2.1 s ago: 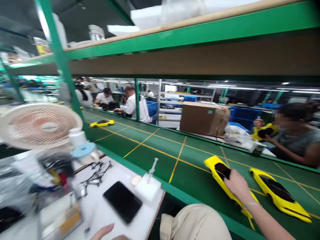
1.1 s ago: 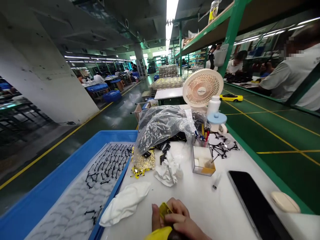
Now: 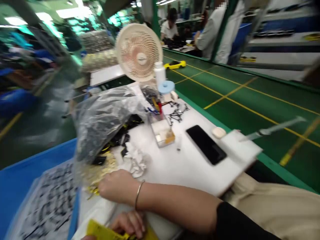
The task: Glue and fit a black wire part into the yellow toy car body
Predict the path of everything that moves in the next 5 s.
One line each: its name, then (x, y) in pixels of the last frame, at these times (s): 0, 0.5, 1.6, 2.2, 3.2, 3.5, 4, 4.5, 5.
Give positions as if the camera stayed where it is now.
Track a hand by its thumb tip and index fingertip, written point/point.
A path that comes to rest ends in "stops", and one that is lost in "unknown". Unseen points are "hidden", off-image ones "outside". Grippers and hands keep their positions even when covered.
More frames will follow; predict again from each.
yellow toy car body: (118, 233) (146, 223) outside outside outside outside outside outside outside
small white glue bottle: hidden (149, 160) (149, 160) (149, 160) (149, 160) (149, 160) (149, 160) (149, 160) (155, 163)
tiny yellow plastic part: hidden hidden (189, 208) (182, 211) (197, 223) (192, 223) (189, 225) (175, 229) hidden
left hand: outside/(130, 237) (124, 215)/(162, 223) (160, 210)/(182, 201) (157, 215)/(178, 202) outside/(185, 220) outside outside/(184, 212) outside/(186, 224) (153, 210)/(183, 217)
right hand: (104, 190)/(107, 190) (158, 179)/(157, 181) (187, 206)/(191, 191) (176, 210)/(186, 190) (198, 218)/(208, 234) (196, 225)/outside (188, 229)/outside (153, 176)/(158, 158) (151, 166)/(159, 163)

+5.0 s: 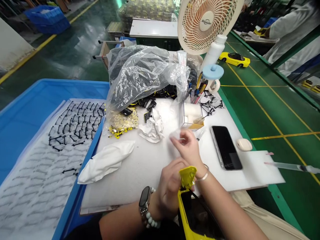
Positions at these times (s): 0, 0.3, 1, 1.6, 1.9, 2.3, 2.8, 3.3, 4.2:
yellow toy car body: (194, 213) (201, 212) (207, 216) (205, 216) (205, 216) (191, 203) (188, 199) (197, 203) (197, 205)
small white glue bottle: (178, 136) (247, 154) (240, 183) (239, 183) (264, 186) (188, 136) (173, 133) stops
thin metal pick tool: (202, 118) (202, 118) (202, 118) (202, 118) (202, 118) (202, 118) (202, 118) (205, 132) (215, 169)
left hand: (178, 170)/(195, 187) (170, 150)/(186, 164) (174, 152)/(187, 163) (175, 151)/(188, 163) (175, 152)/(188, 164) (172, 150)/(187, 166) (174, 150)/(189, 165) stops
right hand: (172, 137)/(178, 138) (259, 148)/(247, 157) (227, 176)/(234, 180) (227, 178)/(232, 179) (265, 184)/(256, 183) (187, 138)/(194, 137) (208, 120)/(213, 110) unknown

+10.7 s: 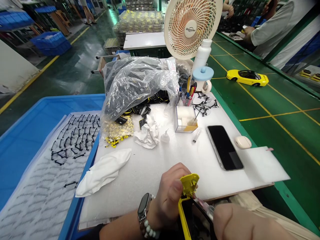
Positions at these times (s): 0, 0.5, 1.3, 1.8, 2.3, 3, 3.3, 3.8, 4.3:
yellow toy car body: (193, 215) (190, 214) (186, 196) (181, 189) (184, 203) (183, 208) (182, 208) (178, 207) (175, 202)
black wire frame part: hidden hidden hidden hidden (243, 119) (195, 183) (193, 182) (188, 181) (185, 183)
left hand: (180, 179)/(199, 193) (177, 180)/(197, 194) (175, 179)/(192, 190) (172, 174)/(187, 185) (172, 174)/(191, 185) (170, 174)/(183, 187) (169, 172)/(185, 184) (177, 183)/(178, 187) (174, 187)/(173, 191)

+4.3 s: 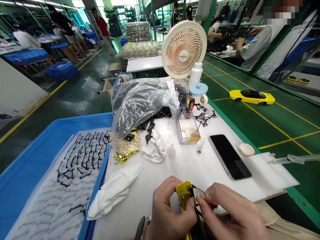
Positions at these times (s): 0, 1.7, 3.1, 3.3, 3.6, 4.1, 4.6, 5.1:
yellow toy car body: (190, 215) (190, 225) outside (207, 237) (205, 234) (207, 238) (207, 235) (202, 231)
black wire frame part: (198, 193) (203, 202) (215, 230) (216, 224) (217, 209) (214, 208) (215, 212) (211, 211)
left hand: (188, 199)/(187, 203) (192, 218)/(194, 208) (207, 233)/(218, 220) (205, 226)/(213, 217) (204, 219)/(210, 215) (201, 217)/(205, 212) (206, 214)/(215, 214) (203, 225)/(212, 214)

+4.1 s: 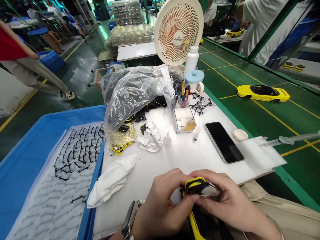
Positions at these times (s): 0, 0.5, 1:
yellow toy car body: (201, 215) (201, 212) (197, 209)
left hand: (195, 197)/(199, 193) (200, 194)/(208, 193) (197, 204)/(205, 194)
right hand: (196, 198)/(188, 179) (199, 195)/(195, 171) (198, 200)/(189, 179)

